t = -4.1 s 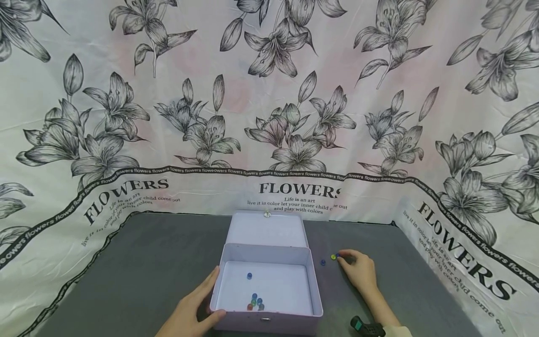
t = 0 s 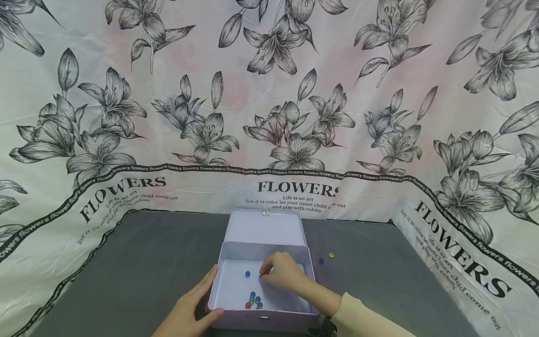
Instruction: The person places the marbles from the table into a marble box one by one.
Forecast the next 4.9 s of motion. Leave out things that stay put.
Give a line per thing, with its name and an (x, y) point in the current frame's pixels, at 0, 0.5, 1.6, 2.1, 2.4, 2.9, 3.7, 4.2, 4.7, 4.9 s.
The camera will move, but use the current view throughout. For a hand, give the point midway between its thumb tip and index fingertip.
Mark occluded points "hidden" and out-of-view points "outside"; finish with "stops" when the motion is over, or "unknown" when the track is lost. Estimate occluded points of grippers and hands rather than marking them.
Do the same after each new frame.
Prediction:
blue glass marble: (260, 275) (246, 309) stops
yellow-green glass marble: (331, 255) (331, 255) (331, 255) (331, 255) (331, 255) (332, 255) (334, 237) (325, 236) (293, 238) (281, 237)
right hand: (266, 275) (267, 271) (324, 241) (337, 246) (337, 251) (335, 253) (336, 237) (328, 236) (297, 237) (285, 237)

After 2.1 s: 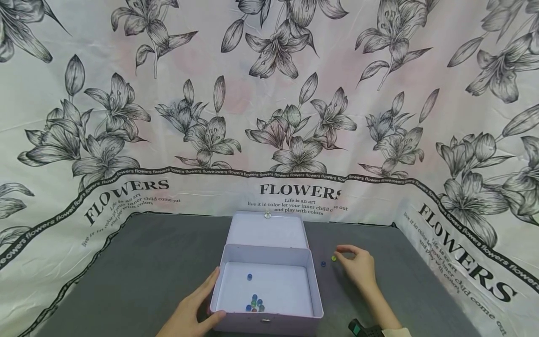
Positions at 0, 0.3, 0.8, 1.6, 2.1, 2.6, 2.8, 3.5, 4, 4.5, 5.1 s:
yellow-green glass marble: (334, 258) (334, 258) (334, 258) (335, 240) (327, 239) (294, 240) (281, 239) (261, 242) (259, 259) (260, 274) (258, 279)
right hand: (340, 249) (339, 254) (337, 256) (338, 240) (330, 239) (298, 240) (287, 239) (268, 242) (267, 258) (268, 269) (269, 266)

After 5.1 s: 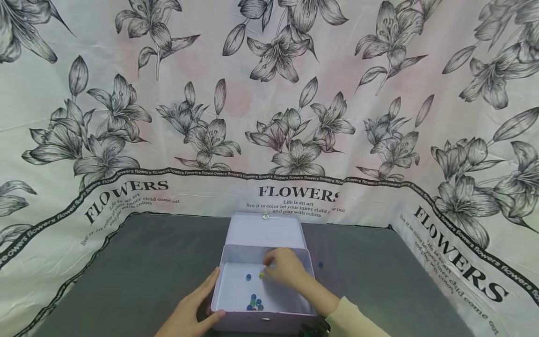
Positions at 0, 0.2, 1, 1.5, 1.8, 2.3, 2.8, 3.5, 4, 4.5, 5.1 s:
yellow-green glass marble: (262, 275) (259, 292) stops
blue glass marble: (321, 265) (321, 265) (321, 265) (321, 265) (321, 264) (321, 264) (321, 264) (331, 241) (319, 241) (289, 246) (268, 247)
right hand: (268, 267) (270, 260) (321, 245) (327, 260) (326, 263) (325, 263) (325, 262) (333, 243) (321, 241) (293, 246) (272, 247)

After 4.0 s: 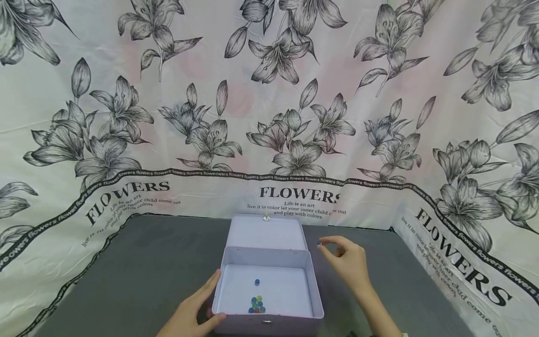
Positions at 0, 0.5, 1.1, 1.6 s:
blue glass marble: (319, 242) (290, 247) (268, 249) (265, 269)
right hand: (322, 243) (294, 248) (272, 249) (269, 267)

